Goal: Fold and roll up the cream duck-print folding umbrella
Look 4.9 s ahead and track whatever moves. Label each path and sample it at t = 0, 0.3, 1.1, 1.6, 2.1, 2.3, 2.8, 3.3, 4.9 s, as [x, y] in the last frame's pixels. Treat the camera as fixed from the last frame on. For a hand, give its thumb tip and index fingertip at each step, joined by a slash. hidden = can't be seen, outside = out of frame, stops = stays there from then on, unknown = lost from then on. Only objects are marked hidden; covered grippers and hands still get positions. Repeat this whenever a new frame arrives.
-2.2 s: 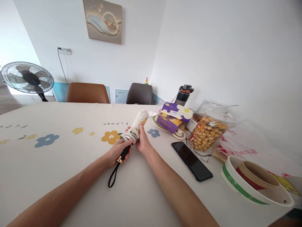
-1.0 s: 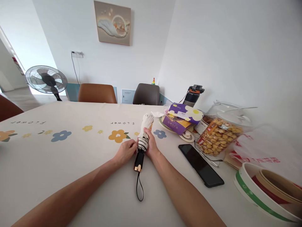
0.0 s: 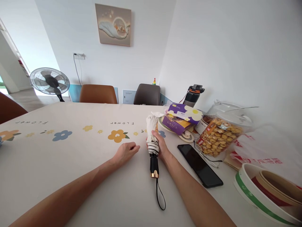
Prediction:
cream duck-print folding umbrella: [153, 143] [154, 141] [153, 142] [153, 142] [147, 145] [145, 146] [152, 162] [167, 169] [115, 89]
round brown and white cushion: hidden hidden hidden hidden hidden hidden hidden [60, 190] [70, 199]
left hand: [137, 147]/[129, 149] [136, 146]/[129, 148] [98, 143]/[86, 148] [90, 156]/[76, 159] [125, 143]/[116, 147] [134, 129]/[125, 137] unknown
right hand: [152, 130]/[150, 139] [153, 130]/[152, 138] [153, 129]/[150, 136] [153, 129]/[150, 136] [144, 136]/[144, 138] [141, 137]/[140, 138] [147, 153]/[146, 155] [164, 161]/[161, 160] [111, 76]/[106, 80]

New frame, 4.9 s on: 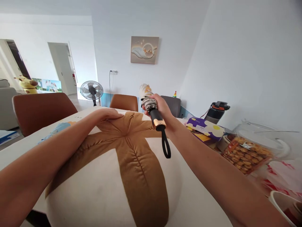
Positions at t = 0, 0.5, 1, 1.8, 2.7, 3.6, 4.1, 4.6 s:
cream duck-print folding umbrella: [150, 103] [132, 116] [124, 117] [127, 113] [125, 116] [125, 115] [120, 107] [128, 99]
round brown and white cushion: [118, 164] [121, 156] stops
left hand: [125, 114]/[117, 116] [124, 101]/[127, 106] [122, 104]/[123, 106] [126, 102]/[127, 105] [132, 113]/[132, 109] [129, 108]/[129, 110] [120, 100]/[118, 99] [129, 104]/[130, 109]
right hand: [149, 95]/[145, 98] [129, 111]/[129, 112] [124, 110]/[121, 115] [123, 115]/[124, 118] [131, 107]/[130, 114] [135, 112]/[136, 112] [132, 107]/[130, 114] [125, 115]/[127, 117]

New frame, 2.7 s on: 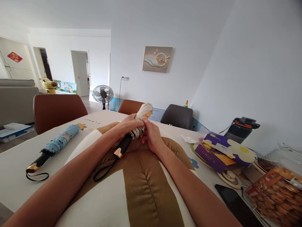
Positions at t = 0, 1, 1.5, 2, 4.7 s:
cream duck-print folding umbrella: [136, 127] [136, 125] [132, 116] [141, 109] hidden
left hand: [144, 124]/[144, 120] [141, 119]/[141, 120] [132, 109]/[131, 107] [142, 114]/[142, 120] unknown
right hand: [144, 118]/[142, 125] [147, 122]/[148, 123] [145, 118]/[142, 125] [137, 127]/[139, 128] [132, 132]/[133, 134]

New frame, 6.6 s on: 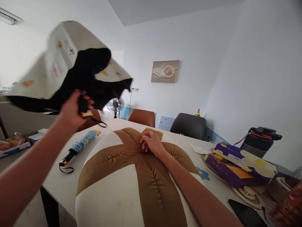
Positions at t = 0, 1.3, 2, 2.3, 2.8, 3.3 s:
cream duck-print folding umbrella: [73, 71] [155, 111] [152, 111] [157, 111] [154, 89] [177, 62]
left hand: [89, 92]/[95, 93] [152, 116]/[159, 121] [156, 121]/[159, 124] [157, 118]/[158, 122] [168, 109]/[166, 115] [201, 81]/[205, 98]
right hand: [142, 136]/[143, 136] [149, 130]/[150, 131] [150, 132]/[151, 131] [150, 132]/[151, 132] [156, 124]/[158, 123] [186, 101]/[192, 109]

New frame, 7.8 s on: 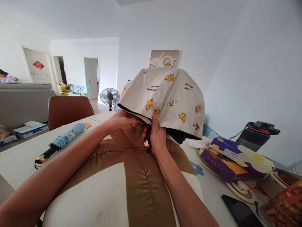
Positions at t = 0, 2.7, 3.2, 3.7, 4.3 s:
cream duck-print folding umbrella: [163, 103] [182, 101] [178, 100] [175, 99] [161, 105]
left hand: [143, 122]/[142, 119] [132, 107]/[122, 113] [155, 110]/[158, 71] [171, 112]/[172, 118] [145, 113]/[161, 107]

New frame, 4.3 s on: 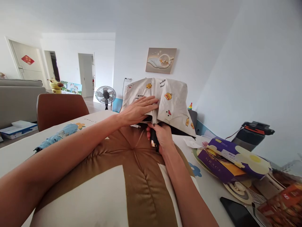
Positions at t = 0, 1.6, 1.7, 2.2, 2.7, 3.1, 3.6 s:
cream duck-print folding umbrella: [159, 105] [129, 113] [124, 114] [136, 115] [142, 115] [142, 116] [145, 119]
left hand: [143, 113]/[160, 107] [107, 99]/[114, 103] [106, 100]/[113, 104] [109, 111]/[107, 106] [138, 96]/[129, 100] [137, 97]/[133, 97] [142, 102]/[143, 96]
right hand: [148, 123]/[149, 128] [129, 124]/[126, 131] [127, 127]/[125, 133] [129, 133]/[127, 143] [129, 133]/[128, 143] [129, 134]/[129, 143] [127, 136]/[128, 144]

